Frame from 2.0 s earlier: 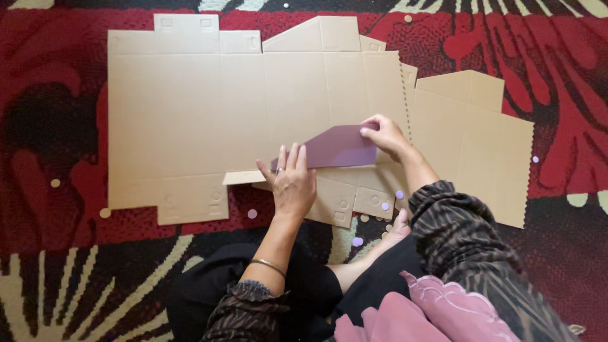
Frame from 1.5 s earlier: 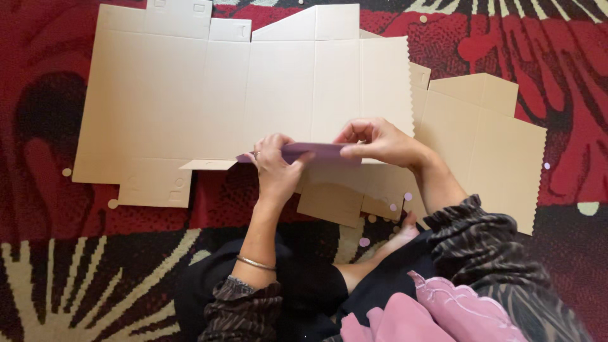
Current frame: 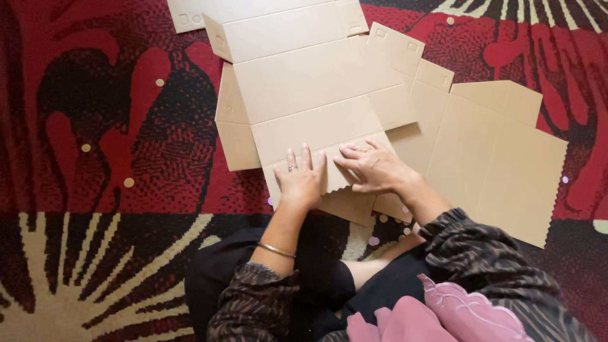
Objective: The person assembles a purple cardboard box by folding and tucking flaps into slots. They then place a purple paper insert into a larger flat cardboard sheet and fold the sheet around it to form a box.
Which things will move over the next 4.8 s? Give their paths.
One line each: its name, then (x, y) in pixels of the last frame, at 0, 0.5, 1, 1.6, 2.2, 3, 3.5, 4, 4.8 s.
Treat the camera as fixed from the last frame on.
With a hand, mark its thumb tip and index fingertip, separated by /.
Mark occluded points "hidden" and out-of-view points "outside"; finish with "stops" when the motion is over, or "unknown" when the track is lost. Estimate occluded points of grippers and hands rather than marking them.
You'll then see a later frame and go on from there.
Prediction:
purple and brown cardboard box blank: (295, 66) (312, 82) (321, 72) (313, 90) (310, 89) (314, 96) (318, 83) (314, 94) (312, 97)
left hand: (314, 192)/(321, 150) (274, 190)/(283, 158) (246, 111)/(253, 109) (261, 141)/(253, 143) (263, 172)/(252, 172) (261, 128)/(255, 129) (274, 104)/(254, 103) (273, 104)/(247, 105) (308, 120)/(272, 93)
right hand: (356, 189)/(335, 157) (394, 152)/(376, 147) (430, 92)/(450, 58) (379, 129)/(375, 129) (363, 161)/(368, 159) (376, 118)/(380, 113) (375, 90)/(390, 85) (357, 92)/(378, 88) (354, 97)/(377, 80)

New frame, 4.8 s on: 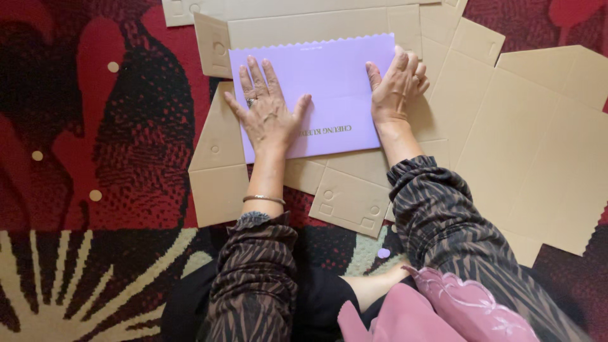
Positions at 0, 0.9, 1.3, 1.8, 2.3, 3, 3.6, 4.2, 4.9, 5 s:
purple and brown cardboard box blank: (313, 66) (313, 69) (312, 66) (314, 67) (314, 67) (312, 67) (313, 67) (306, 81) (293, 61) (289, 66)
left hand: (308, 99)/(262, 65) (303, 92)/(258, 60) (329, 93)/(295, 67) (304, 92)/(278, 71) (298, 97)/(262, 78) (291, 94)/(258, 77) (295, 91)/(270, 73) (330, 153)/(325, 122) (348, 169)/(280, 127) (344, 170)/(284, 124)
right hand: (366, 65)/(398, 42) (330, 82)/(357, 47) (338, 81)/(361, 51) (346, 103)/(342, 125) (371, 93)/(359, 121) (390, 97)/(377, 119) (337, 88)/(329, 114) (383, 240)/(376, 175) (366, 223)/(356, 199) (363, 224)/(343, 200)

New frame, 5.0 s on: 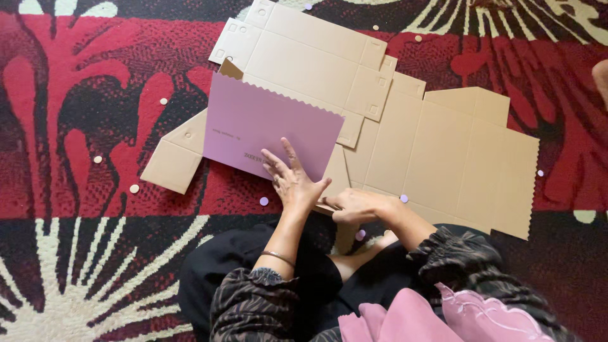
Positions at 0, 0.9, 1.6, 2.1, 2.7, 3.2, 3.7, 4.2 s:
purple and brown cardboard box blank: (283, 103) (275, 106) (320, 102) (312, 104) (308, 98) (302, 98) (304, 89) (305, 73)
left hand: (326, 180)/(280, 141) (303, 178)/(245, 155) (314, 173)/(271, 132) (288, 174)/(281, 156) (282, 171)/(283, 169) (301, 173)/(299, 169) (297, 163)/(304, 167) (299, 151)/(303, 149)
right hand: (342, 217)/(327, 204) (336, 205)/(324, 193) (329, 213)/(326, 200) (331, 183)/(329, 178) (336, 166)/(337, 165) (334, 165)/(340, 160) (330, 156)/(327, 160) (327, 153)/(324, 138)

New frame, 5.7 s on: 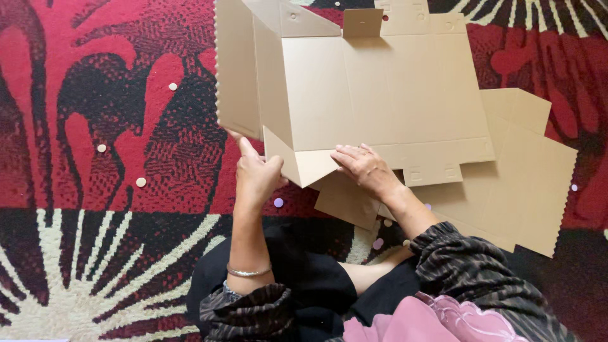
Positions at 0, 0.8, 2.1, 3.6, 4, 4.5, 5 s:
purple and brown cardboard box blank: (350, 93) (358, 117) (336, 114) (330, 116) (301, 114) (297, 114) (302, 111)
left hand: (274, 160)/(243, 136) (281, 141)/(277, 125) (296, 164)/(298, 172) (338, 188)/(342, 171) (314, 188)/(309, 172) (330, 191)/(341, 181) (322, 195)/(337, 179)
right hand: (340, 170)/(335, 154) (336, 182)/(333, 178) (366, 203)/(346, 159) (354, 174)/(356, 148) (379, 227)/(377, 172) (370, 228)/(357, 175) (386, 215)/(363, 182)

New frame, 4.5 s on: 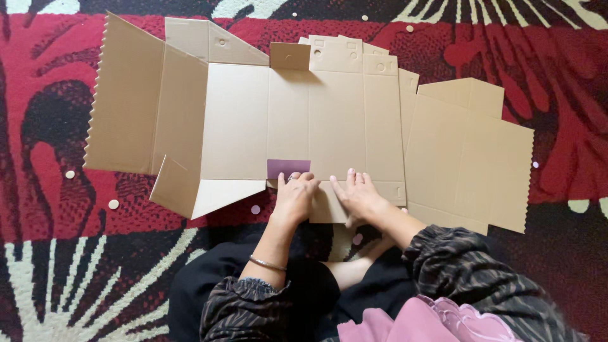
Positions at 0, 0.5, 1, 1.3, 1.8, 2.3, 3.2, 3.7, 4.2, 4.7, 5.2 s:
purple and brown cardboard box blank: (268, 122) (271, 118) (271, 117) (271, 118) (267, 113) (267, 116) (265, 115) (265, 113) (265, 103) (275, 88) (272, 92)
left hand: (308, 193)/(318, 182) (300, 198)/(313, 180) (297, 197)/(312, 181) (295, 194)/(310, 175) (307, 173)/(299, 173) (310, 171)/(297, 175) (307, 170)/(288, 166) (303, 172)/(276, 160) (287, 153)/(266, 144) (252, 142)/(227, 137) (279, 150)/(254, 145)
right hand: (352, 226)/(333, 174) (363, 210)/(339, 181) (350, 222)/(335, 178) (351, 213)/(335, 180) (342, 162)/(346, 162) (340, 162)/(347, 133) (336, 166)/(341, 138) (337, 161)/(346, 155) (402, 137)/(396, 126) (371, 142)/(407, 116) (390, 119)/(413, 116)

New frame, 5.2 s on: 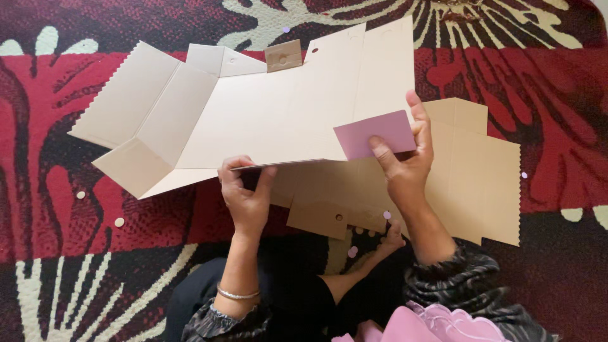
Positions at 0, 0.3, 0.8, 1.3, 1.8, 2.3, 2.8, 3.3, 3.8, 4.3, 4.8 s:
purple and brown cardboard box blank: (266, 116) (264, 107) (252, 115) (261, 120) (258, 110) (280, 70) (257, 147) (256, 148) (249, 136) (275, 138) (252, 151)
left hand: (274, 168)/(251, 163) (284, 168)/(262, 162) (299, 171)/(280, 166) (310, 180)/(312, 166) (316, 177)/(326, 159) (184, 187)/(165, 187) (248, 192)/(257, 159) (276, 186)/(278, 190) (284, 180)/(288, 182) (299, 191)/(301, 197) (307, 208)/(309, 207)
right hand: (373, 137)/(393, 134) (355, 155)/(375, 134) (336, 170)/(343, 148) (346, 176)/(358, 172) (360, 165)/(378, 164) (424, 128)/(451, 127) (368, 172)/(375, 167) (366, 178)/(373, 171) (356, 178)/(359, 173) (344, 189)/(342, 186) (341, 187)/(339, 185)

